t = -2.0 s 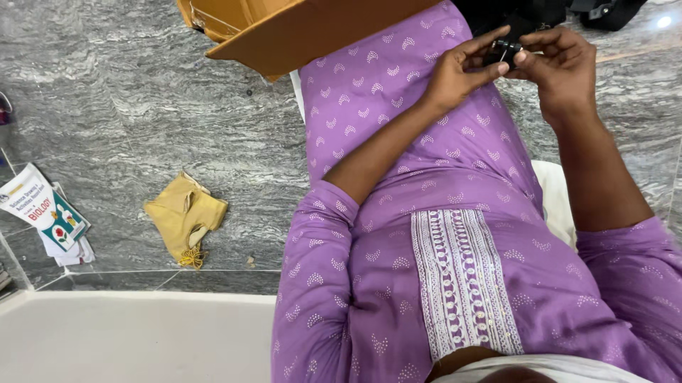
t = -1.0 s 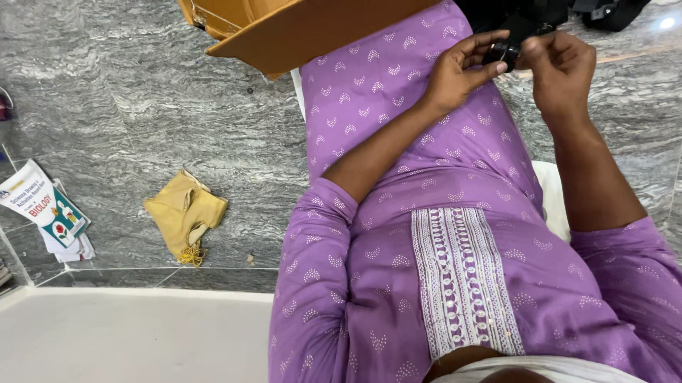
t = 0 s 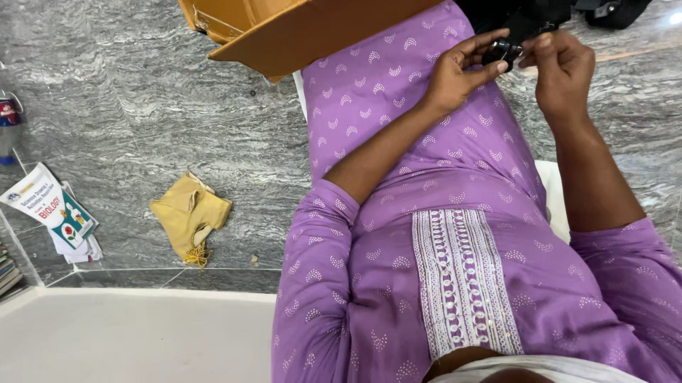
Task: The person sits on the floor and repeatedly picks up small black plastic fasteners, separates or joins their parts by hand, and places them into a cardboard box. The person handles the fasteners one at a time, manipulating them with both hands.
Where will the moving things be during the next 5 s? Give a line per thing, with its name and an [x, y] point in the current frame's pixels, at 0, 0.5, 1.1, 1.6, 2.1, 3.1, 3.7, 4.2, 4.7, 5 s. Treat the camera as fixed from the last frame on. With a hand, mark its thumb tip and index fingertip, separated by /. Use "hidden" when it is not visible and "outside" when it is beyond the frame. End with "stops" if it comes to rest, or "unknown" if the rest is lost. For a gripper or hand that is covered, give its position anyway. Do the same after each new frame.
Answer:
small black plastic fastener: [505, 52] [511, 58] [522, 64] [519, 68] [516, 72] [513, 72] [514, 72] [514, 70] [496, 80] [502, 68]
left hand: [504, 68]/[505, 31] [510, 75]/[515, 36] [508, 79]/[509, 52] [506, 78]/[508, 56] [506, 79]/[506, 55] [503, 71]/[502, 57] [502, 78]/[512, 55] [508, 80]/[511, 56] [495, 66]/[497, 56] [502, 77]/[507, 45]
right hand: [533, 46]/[527, 52] [517, 62]/[520, 41] [512, 77]/[536, 40] [508, 77]/[538, 45] [504, 83]/[534, 54] [503, 82]/[525, 70] [504, 85]/[525, 68] [501, 80]/[524, 66] [491, 90]/[512, 74] [496, 77]/[516, 56]

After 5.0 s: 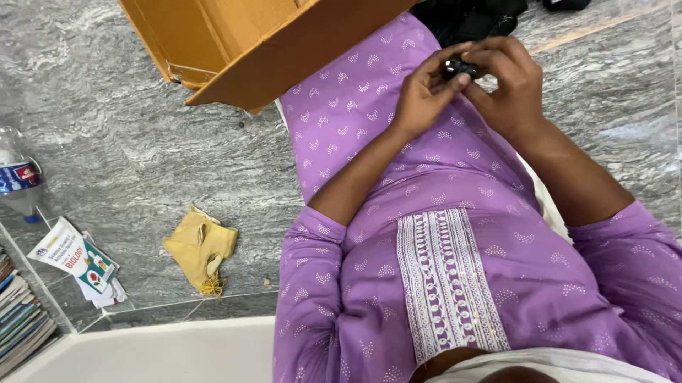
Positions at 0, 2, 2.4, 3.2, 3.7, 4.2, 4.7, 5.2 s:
small black plastic fastener: hidden [501, 53] [495, 45] [487, 46] [482, 52] [479, 57] stops
left hand: [462, 76]/[462, 45] [329, 30]/[313, 40] [464, 39]/[479, 32] [479, 63]/[479, 37] [480, 65]/[480, 40] [483, 70]/[481, 43] [485, 70]/[471, 31] [483, 72]/[469, 29]
right hand: [455, 77]/[468, 55] [504, 61]/[513, 43] [508, 53]/[524, 34] [496, 59]/[505, 37] [489, 61]/[501, 44] [493, 53]/[499, 54] [498, 49]/[492, 47] [493, 59]/[494, 54]

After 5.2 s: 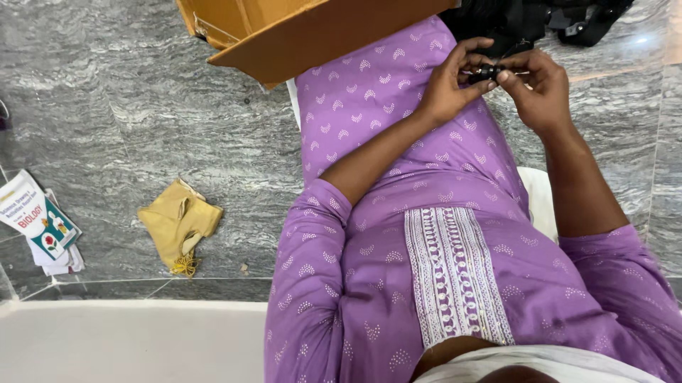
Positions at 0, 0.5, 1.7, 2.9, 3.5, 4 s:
small black plastic fastener: [488, 73] [486, 79] [498, 68] [506, 66] [510, 66] [511, 64]
left hand: [494, 86]/[488, 42] [489, 90]/[482, 42] [483, 77]/[488, 55] [483, 69]/[481, 39] [494, 77]/[496, 61] [493, 82]/[493, 51]
right hand: [506, 74]/[507, 71] [506, 64]/[508, 67] [500, 76]/[501, 65] [514, 79]/[516, 64] [520, 75]/[524, 63] [520, 78]/[524, 65]

